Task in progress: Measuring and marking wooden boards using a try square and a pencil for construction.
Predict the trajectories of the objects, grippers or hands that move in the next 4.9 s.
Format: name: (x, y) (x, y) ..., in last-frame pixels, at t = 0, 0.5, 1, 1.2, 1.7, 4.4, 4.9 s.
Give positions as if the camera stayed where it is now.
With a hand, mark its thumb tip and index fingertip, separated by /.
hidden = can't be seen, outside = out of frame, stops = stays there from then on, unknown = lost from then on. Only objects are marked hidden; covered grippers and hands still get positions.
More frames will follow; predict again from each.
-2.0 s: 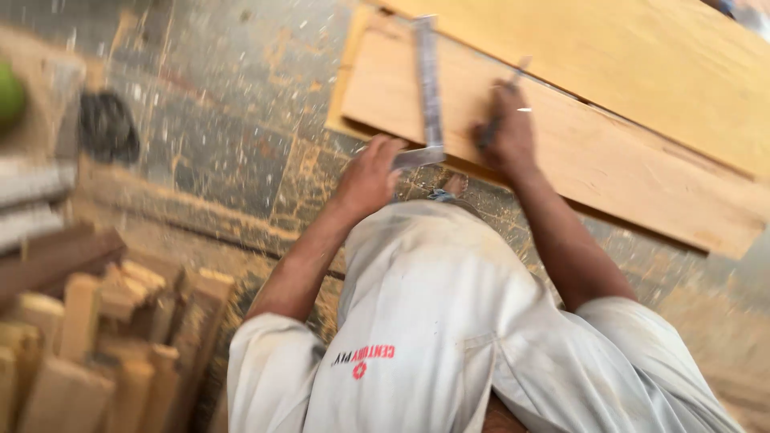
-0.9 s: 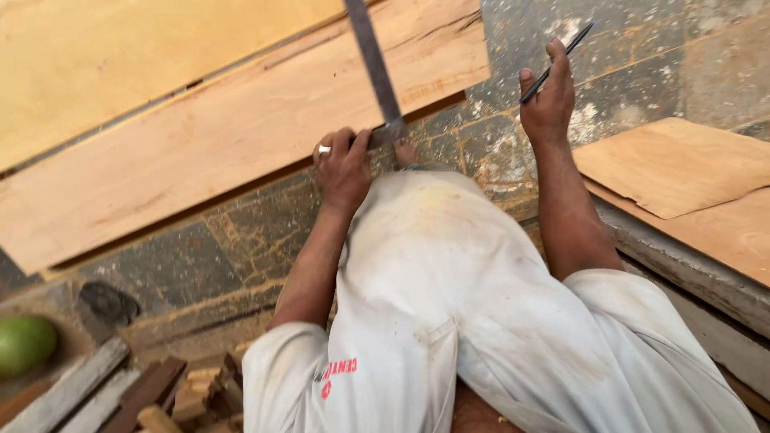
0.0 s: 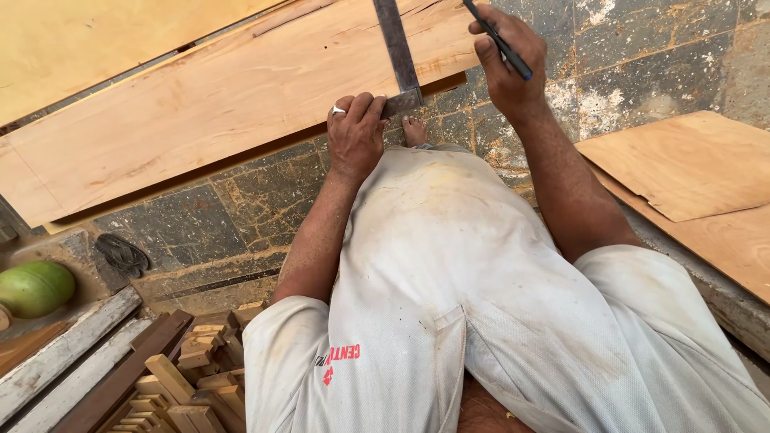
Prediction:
metal try square: (401, 54) (399, 51) (400, 50) (399, 48) (400, 46) outside outside
dark pen with blue end: (498, 40) (448, 4) outside (453, 58) hidden outside outside
long pale pinkish wooden board: (241, 102) (241, 102) (241, 102) (241, 102) (241, 102) (217, 63) (211, 104)
left hand: (382, 123)/(380, 98) (384, 122)/(382, 99) (385, 122)/(382, 98) (384, 119)/(380, 97) (384, 120)/(382, 98) outside outside
right hand: (478, 37)/(480, 13) outside/(423, 1) outside (429, 54)/(425, 55) outside outside outside

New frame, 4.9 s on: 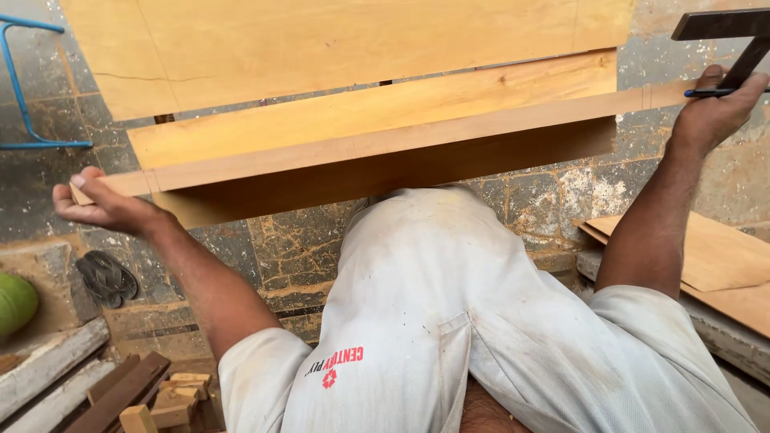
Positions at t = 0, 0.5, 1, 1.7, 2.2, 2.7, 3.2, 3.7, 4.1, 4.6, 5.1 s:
metal try square: (740, 26) (711, 24) (709, 68) (683, 100) (708, 90) (716, 115) (705, 112) (701, 103) (707, 87) (722, 96) (674, 167)
dark pen with blue end: (719, 93) (712, 92) (708, 113) (724, 116) (727, 114) (729, 125) (724, 123) (720, 120) (722, 114) (735, 108) (727, 162)
long pale pinkish wooden board: (403, 147) (401, 150) (412, 164) (442, 151) (430, 160) (419, 173) (420, 164) (424, 164) (449, 136) (448, 148) (444, 187)
long wide yellow wooden board: (361, 38) (361, 38) (380, 29) (411, 54) (427, 96) (422, 105) (420, 88) (391, 77) (350, 72) stops
left hand: (78, 180)/(62, 184) (136, 117)/(89, 110) outside (392, 33)/outside (418, 135)/(394, 95) (419, 141)/(400, 101) (410, 106)/(396, 64) (398, 87)/(385, 26) (412, 154)/(384, 102) (419, 175)/(380, 149) (408, 213)/(374, 194)
right hand: (718, 69)/(738, 68) (716, 72)/(721, 70) (712, 89)/(723, 91) (708, 93)/(713, 100) (718, 86)/(717, 95) (721, 102)/(720, 108) (717, 100)/(714, 110) (718, 98)/(717, 103) (721, 92)/(725, 92) (734, 86)/(728, 81) (730, 142)/(714, 134)

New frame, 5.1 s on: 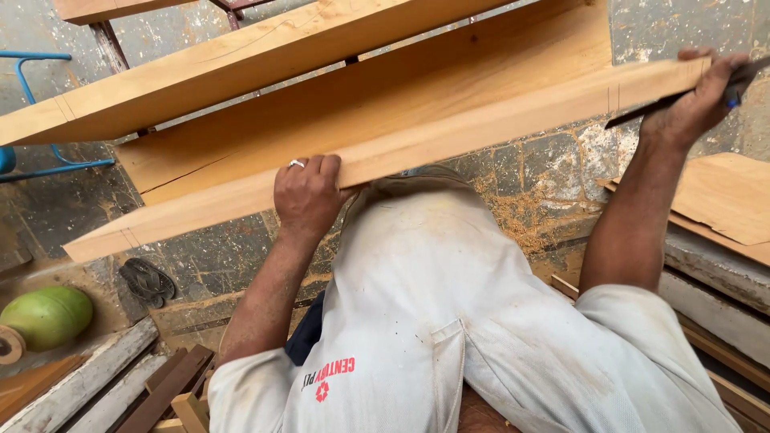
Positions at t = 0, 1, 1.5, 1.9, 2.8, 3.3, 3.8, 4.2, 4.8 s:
metal try square: (692, 99) (663, 19) outside outside hidden hidden hidden hidden hidden
dark pen with blue end: (744, 84) (689, 82) hidden hidden (390, 141) (399, 86) (405, 42) (449, 146) (584, 176)
long pale pinkish wooden board: (403, 154) (373, 224) (374, 221) (377, 234) (357, 295) (352, 296) (346, 293) (351, 289) (415, 236)
shorter yellow wooden board: (379, 106) (379, 106) (379, 106) (379, 106) (404, 85) (436, 54) (486, 22) (522, 95) hidden
left hand: (371, 185)/(330, 169) (372, 248)/(336, 228) (390, 237)/(355, 229) (396, 245)/(362, 238) (393, 301)/(360, 290) (393, 301)/(359, 287) (391, 296)/(357, 283) (385, 298)/(358, 276) (379, 278)/(346, 258)
right hand: (745, 58)/(729, 51) (641, 85)/(678, 79) unknown

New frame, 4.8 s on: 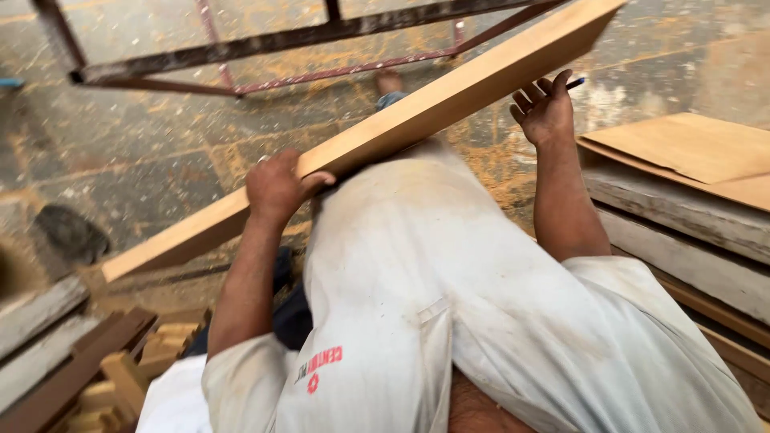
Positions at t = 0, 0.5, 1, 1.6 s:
dark pen with blue end: (563, 89) (531, 69) (458, 24) (447, 16)
long pale pinkish wooden board: (379, 138) (377, 102) (324, 59) (322, 91)
left hand: (335, 184)/(295, 165) (324, 160)/(279, 145) (199, 101)/(213, 55) (194, 140)/(218, 114)
right hand: (569, 73)/(541, 82) outside (421, 24)/outside (411, 30)/(439, 21)

